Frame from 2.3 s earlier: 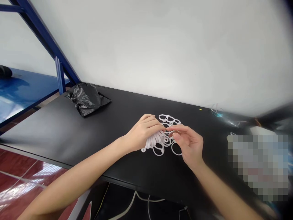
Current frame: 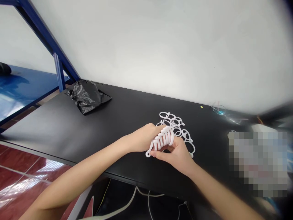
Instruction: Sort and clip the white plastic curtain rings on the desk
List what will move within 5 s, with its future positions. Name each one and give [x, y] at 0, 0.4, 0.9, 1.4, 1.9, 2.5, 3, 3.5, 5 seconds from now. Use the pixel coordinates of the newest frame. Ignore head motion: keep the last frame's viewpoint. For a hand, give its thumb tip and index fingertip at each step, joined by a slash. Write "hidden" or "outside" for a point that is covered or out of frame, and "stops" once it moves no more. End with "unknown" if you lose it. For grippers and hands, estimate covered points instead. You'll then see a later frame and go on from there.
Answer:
bunch of white curtain rings: [162, 139] [163, 142] [164, 139] [165, 141] [166, 138] [166, 140] [167, 143] [165, 143] [157, 140]
left hand: [161, 144]/[163, 141] [168, 153]/[178, 140] [177, 139]/[177, 133] [175, 140]/[180, 136] [162, 140]/[171, 131] [163, 143]/[170, 134] [168, 144]/[172, 139] [166, 140]/[168, 140] [162, 136]/[162, 133]
right hand: [150, 155]/[152, 152] [151, 157]/[151, 153] [149, 153]/[153, 148] [152, 151]/[154, 149] [154, 150]/[157, 152] [155, 145]/[155, 153] [157, 150]/[158, 164] [166, 141]/[162, 165] [166, 141]/[172, 156]

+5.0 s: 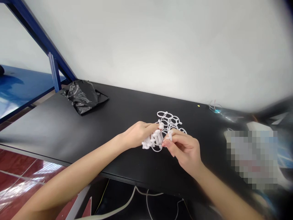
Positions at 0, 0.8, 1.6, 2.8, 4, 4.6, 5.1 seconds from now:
bunch of white curtain rings: [154, 139] [162, 133] [161, 136] [165, 134] [170, 133] stops
left hand: [159, 135]/[160, 132] [153, 127]/[152, 132] [157, 136]/[156, 137] [154, 132]/[150, 138] [159, 130]/[152, 133] [159, 131]/[153, 138] [158, 132]/[153, 140]
right hand: [164, 139]/[169, 154] [159, 137]/[162, 146] [161, 139]/[161, 149] [162, 137]/[159, 153] [162, 134]/[158, 147] [166, 131]/[169, 147] [165, 131]/[171, 148]

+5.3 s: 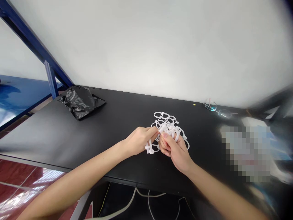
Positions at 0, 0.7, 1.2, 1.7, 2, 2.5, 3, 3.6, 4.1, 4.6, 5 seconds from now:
left hand: [156, 133]/[148, 141] [156, 134]/[153, 142] [159, 131]/[153, 138] [154, 128]/[150, 135] [156, 128]/[152, 133] [156, 139]/[160, 131] [155, 131]/[156, 132] [155, 135]/[158, 132] [153, 130]/[154, 132] [151, 119]/[158, 120] [156, 127]/[157, 125]
right hand: [162, 131]/[170, 148] [164, 132]/[173, 149] [165, 129]/[165, 145] [163, 131]/[161, 144] [163, 132]/[159, 146] [148, 146]/[153, 142] [156, 137]/[157, 145] [159, 138]/[161, 152] [162, 136]/[164, 151] [153, 143]/[152, 142] [154, 139]/[154, 142]

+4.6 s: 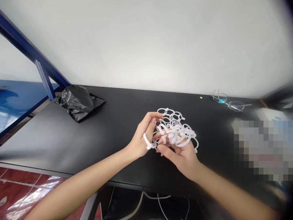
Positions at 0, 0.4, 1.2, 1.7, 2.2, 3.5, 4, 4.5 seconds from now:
bunch of white curtain rings: [176, 135] [172, 132] [182, 127] [129, 99] [112, 97] [134, 103] stops
few white curtain rings: hidden hidden hidden hidden hidden hidden [167, 111] [162, 105]
left hand: [155, 118]/[163, 119] [160, 126]/[162, 124] [161, 130]/[160, 126] [115, 95]/[119, 93] [118, 95]/[122, 93] [157, 125]/[167, 115] [167, 113]/[164, 108] [165, 108]/[165, 104]
right hand: [159, 145]/[157, 144] [160, 140]/[160, 144] [169, 131]/[168, 143] [135, 110]/[138, 115] [126, 111]/[132, 109] [182, 122]/[177, 116] [176, 117]/[176, 115] [182, 110]/[183, 113]

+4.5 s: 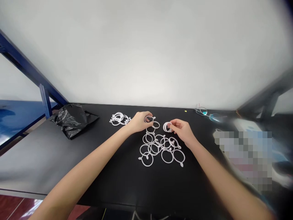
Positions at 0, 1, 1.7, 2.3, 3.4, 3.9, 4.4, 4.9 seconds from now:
few white curtain rings: [150, 119] [157, 120] [155, 121] [148, 125] [147, 123] [146, 124] [147, 127] [152, 117]
left hand: [152, 122]/[153, 118] [159, 122]/[159, 117] [155, 122]/[161, 119] [148, 124]/[151, 123] [146, 120]/[151, 116] [146, 120]/[147, 120] [147, 125]/[149, 121] [152, 116]/[155, 117]

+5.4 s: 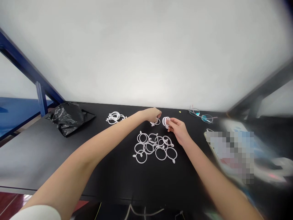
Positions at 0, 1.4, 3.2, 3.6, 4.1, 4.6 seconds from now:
small stack of white curtain rings: [166, 122] [144, 136] [139, 140] [146, 151] [142, 144] [145, 142]
few white curtain rings: [155, 121] [138, 136] [133, 139] [141, 150] [139, 141] [143, 141]
left hand: [155, 120]/[158, 119] [139, 133]/[146, 129] [146, 163]/[157, 156] [156, 185]/[164, 176] [138, 142]/[142, 167] [141, 145]/[147, 133]
right hand: [165, 119]/[166, 122] [150, 134]/[150, 129] [149, 144]/[143, 151] [138, 145]/[132, 146] [146, 155]/[141, 146] [138, 162]/[145, 153]

